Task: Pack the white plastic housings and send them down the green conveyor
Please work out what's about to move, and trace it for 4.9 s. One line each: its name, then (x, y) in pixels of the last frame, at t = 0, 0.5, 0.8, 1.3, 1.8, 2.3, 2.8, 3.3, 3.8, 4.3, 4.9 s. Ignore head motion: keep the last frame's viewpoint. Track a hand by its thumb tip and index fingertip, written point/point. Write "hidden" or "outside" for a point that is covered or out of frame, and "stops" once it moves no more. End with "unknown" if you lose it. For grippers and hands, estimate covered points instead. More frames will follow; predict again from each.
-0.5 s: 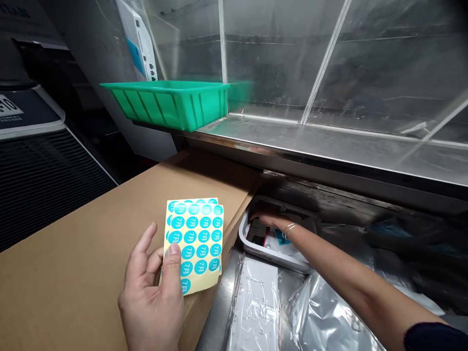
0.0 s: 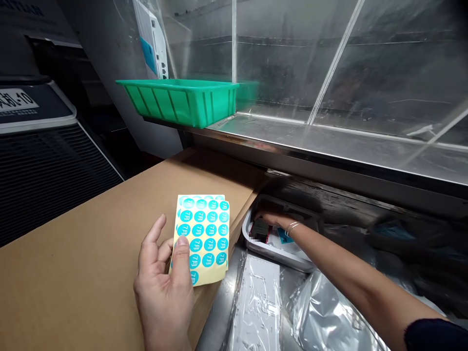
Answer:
sheets of round teal stickers: (203, 238) (202, 238) (202, 237) (206, 237) (202, 239) (206, 238) (272, 218) (267, 219) stops
teal label card: (285, 236) (285, 236) (285, 236) (285, 236) (285, 236) (285, 236) (289, 232) (313, 219) outside hidden hidden
left hand: (187, 237)/(164, 219) (187, 236)/(164, 219) (187, 237)/(162, 220) (187, 237)/(161, 220) (185, 238)/(159, 221) (185, 238)/(160, 221) (264, 221)/(257, 202) (283, 213)/(279, 209) outside unknown
right hand: (265, 221)/(254, 221) (263, 224)/(259, 225) (277, 221)/(271, 225) (274, 222)/(272, 227) (266, 226)/(260, 227) (266, 223)/(264, 223) (299, 241)/(286, 224) (324, 223)/(319, 221) outside unknown

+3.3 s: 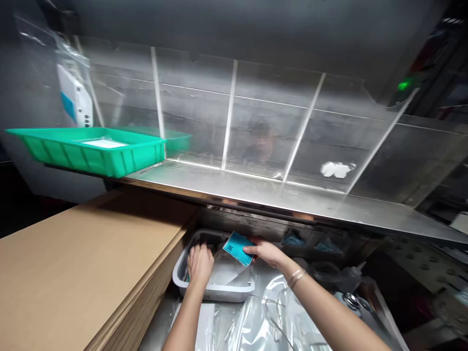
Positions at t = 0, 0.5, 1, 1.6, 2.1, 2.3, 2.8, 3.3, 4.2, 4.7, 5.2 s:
teal label card: (239, 248) outside hidden hidden hidden hidden hidden outside outside hidden hidden
left hand: (215, 248)/(213, 244) outside outside outside outside outside outside outside (219, 269)/(213, 263) (204, 263)/(200, 260) (223, 260)/(214, 258)
right hand: (244, 249)/(242, 248) outside/(335, 343) outside outside outside outside outside outside outside unknown

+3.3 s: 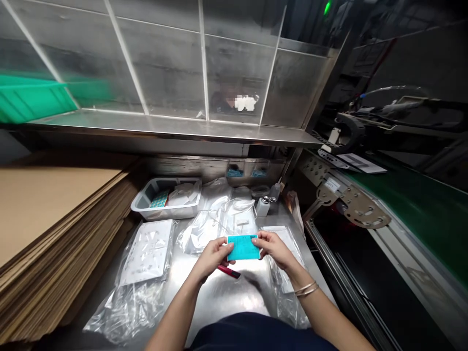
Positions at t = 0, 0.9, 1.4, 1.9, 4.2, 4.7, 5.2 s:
teal label card: (244, 248) (241, 261) hidden hidden hidden hidden hidden
white plastic housing: (333, 160) (333, 160) (333, 160) (333, 160) (333, 160) (331, 161) (305, 188)
left hand: (234, 246)/(232, 251) (155, 200)/(152, 199) (152, 204)/(150, 204) (162, 196)/(157, 197) unknown
right hand: (251, 242)/(254, 246) (248, 254)/(247, 263) unknown

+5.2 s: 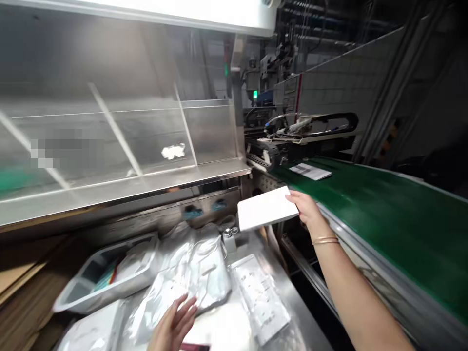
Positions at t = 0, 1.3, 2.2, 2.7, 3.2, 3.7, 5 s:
white plastic housing: (268, 208) (152, 332) (157, 343) (151, 328) (161, 316) (152, 330) outside
right hand: (283, 197)/(282, 193) (191, 324)/(191, 326) (179, 336)/(183, 316) (179, 305)/(176, 308) (149, 342)/(153, 330) outside (145, 346)/(144, 346)

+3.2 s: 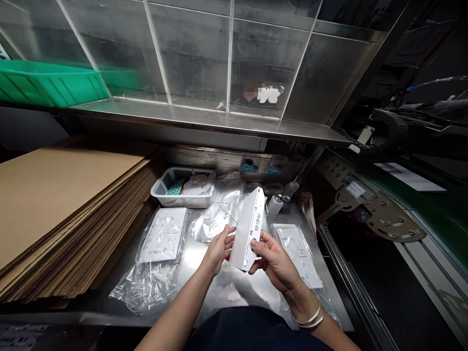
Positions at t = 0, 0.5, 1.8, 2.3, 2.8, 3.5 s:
white plastic housing: (247, 229) (244, 235) (164, 286) (164, 287) (188, 252) (171, 241)
left hand: (230, 225)/(236, 228) (230, 231)/(239, 230) (161, 298)/(167, 291) (150, 304)/(165, 286) (180, 260)/(183, 250) (158, 235)/(185, 230)
right hand: (253, 241)/(247, 235) (246, 251)/(242, 246) (209, 241)/(207, 241) (214, 236)/(212, 236) (214, 206)/(216, 214) (175, 240)/(172, 245)

